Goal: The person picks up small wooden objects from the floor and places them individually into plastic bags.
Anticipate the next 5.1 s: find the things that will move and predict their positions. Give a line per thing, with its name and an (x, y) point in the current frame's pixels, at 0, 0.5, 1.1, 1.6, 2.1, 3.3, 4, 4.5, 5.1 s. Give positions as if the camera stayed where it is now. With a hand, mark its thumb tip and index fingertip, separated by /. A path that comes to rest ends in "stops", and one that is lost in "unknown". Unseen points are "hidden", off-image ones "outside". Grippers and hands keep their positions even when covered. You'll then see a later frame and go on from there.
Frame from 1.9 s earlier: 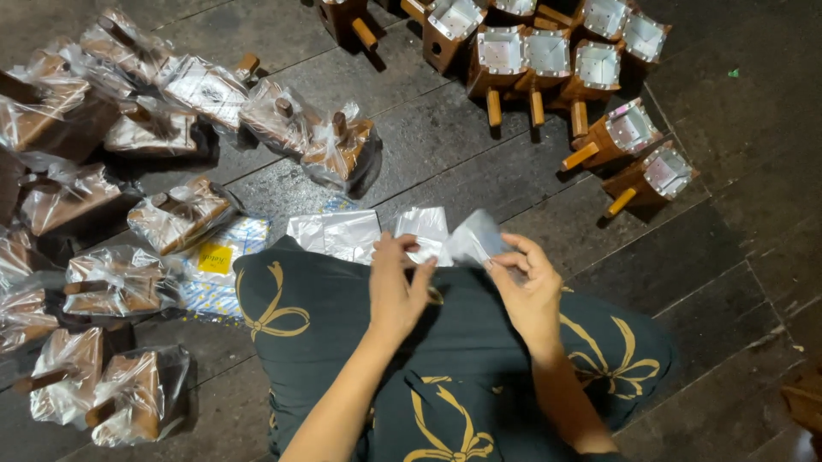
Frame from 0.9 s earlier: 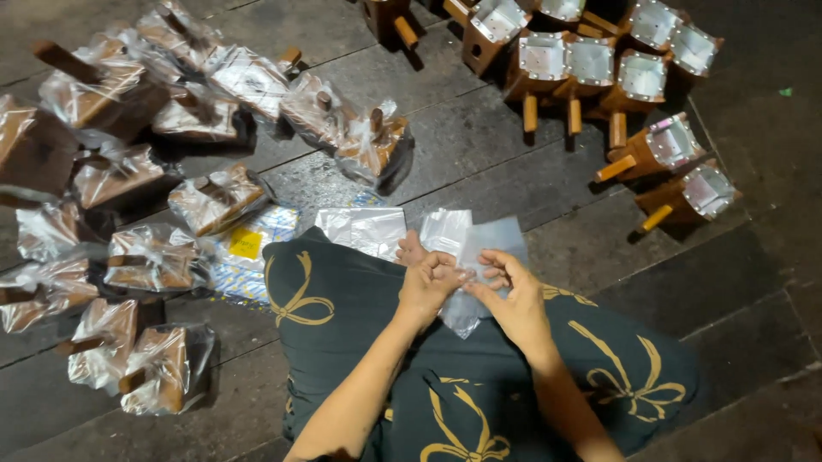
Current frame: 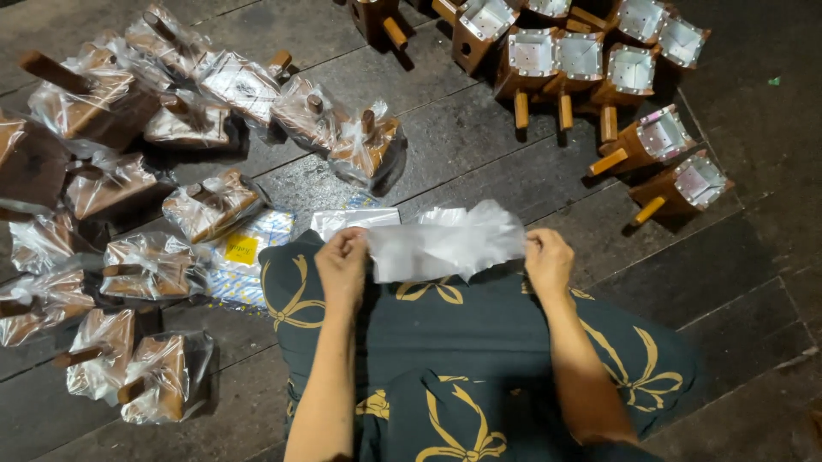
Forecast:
wooden holder with metal-lined top and handle: (685, 187) (685, 187) (685, 187) (685, 187) (685, 187) (654, 225) (533, 324) (514, 298) (514, 255)
clear plastic bag: (443, 246) (467, 237) (505, 251) (512, 244) (488, 261) (516, 238) (510, 223) (496, 222) (498, 238)
clear plastic bag: hidden hidden hidden (560, 266) (585, 202) stops
left hand: (364, 241)/(367, 232) (468, 252)/(425, 227) (493, 258)/(490, 245) (503, 326)/(488, 328) (441, 254)/(437, 264) (475, 257)/(485, 236) (452, 268)/(477, 265) (464, 269)/(484, 261) (505, 291)/(515, 270)
right hand: (532, 243)/(530, 238) (517, 247)/(524, 243) (527, 287)/(537, 284) (486, 213)/(530, 199) (507, 290)/(503, 259) (625, 270)/(633, 256) (551, 326)/(536, 244) (524, 307)/(531, 233) (520, 265)/(547, 225)

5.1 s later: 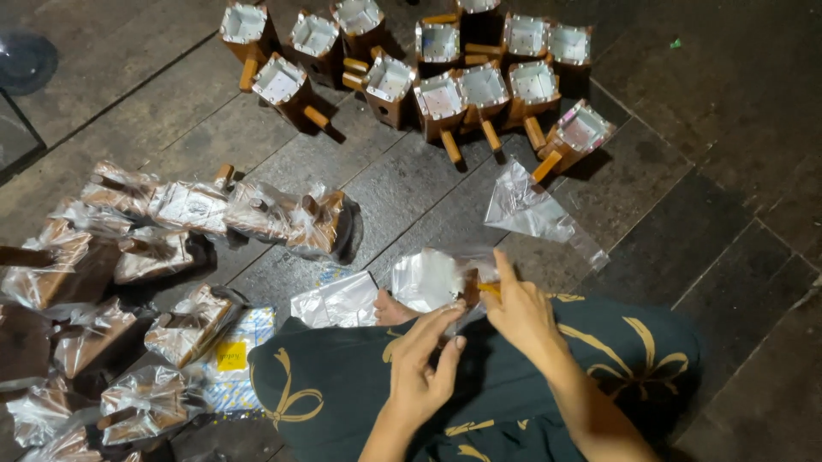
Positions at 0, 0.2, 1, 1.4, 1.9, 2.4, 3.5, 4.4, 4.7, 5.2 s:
wooden holder with metal-lined top and handle: (470, 290) (467, 295) (473, 282) (474, 284) (468, 285) (485, 278) (477, 299) (478, 299) (467, 300) (463, 297)
clear plastic bag: (450, 280) (452, 282) (455, 284) (457, 284) (456, 286) (478, 280) (470, 293) (470, 292) (460, 292) (458, 291)
left hand: (457, 335)/(462, 312) (460, 321)/(458, 291) (414, 312)/(410, 315) (435, 307)/(437, 312) (451, 314)/(452, 320) (448, 301)/(444, 304) (458, 263)/(460, 249) (453, 276)/(454, 261) (446, 283)/(443, 263) (432, 276)/(436, 271)
right hand: (486, 294)/(500, 248) (474, 294)/(494, 247) (519, 275)/(525, 296) (479, 288)/(511, 281) (488, 280)/(486, 274) (527, 249)/(513, 249) (453, 260)/(447, 259) (471, 271)/(464, 279) (471, 279)/(456, 273) (477, 270)/(471, 267)

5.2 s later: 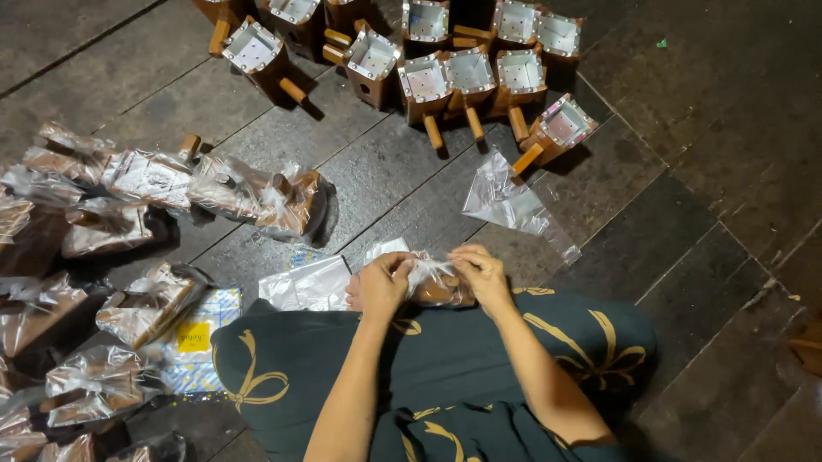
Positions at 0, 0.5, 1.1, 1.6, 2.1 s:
left hand: (409, 263)/(413, 257) (415, 260)/(422, 263) (443, 263)/(432, 238) (433, 267)/(424, 236) (427, 260)/(422, 240)
right hand: (455, 258)/(448, 255) (472, 250)/(467, 252) (444, 248)/(447, 235) (442, 252)/(438, 232) (435, 261)/(430, 251)

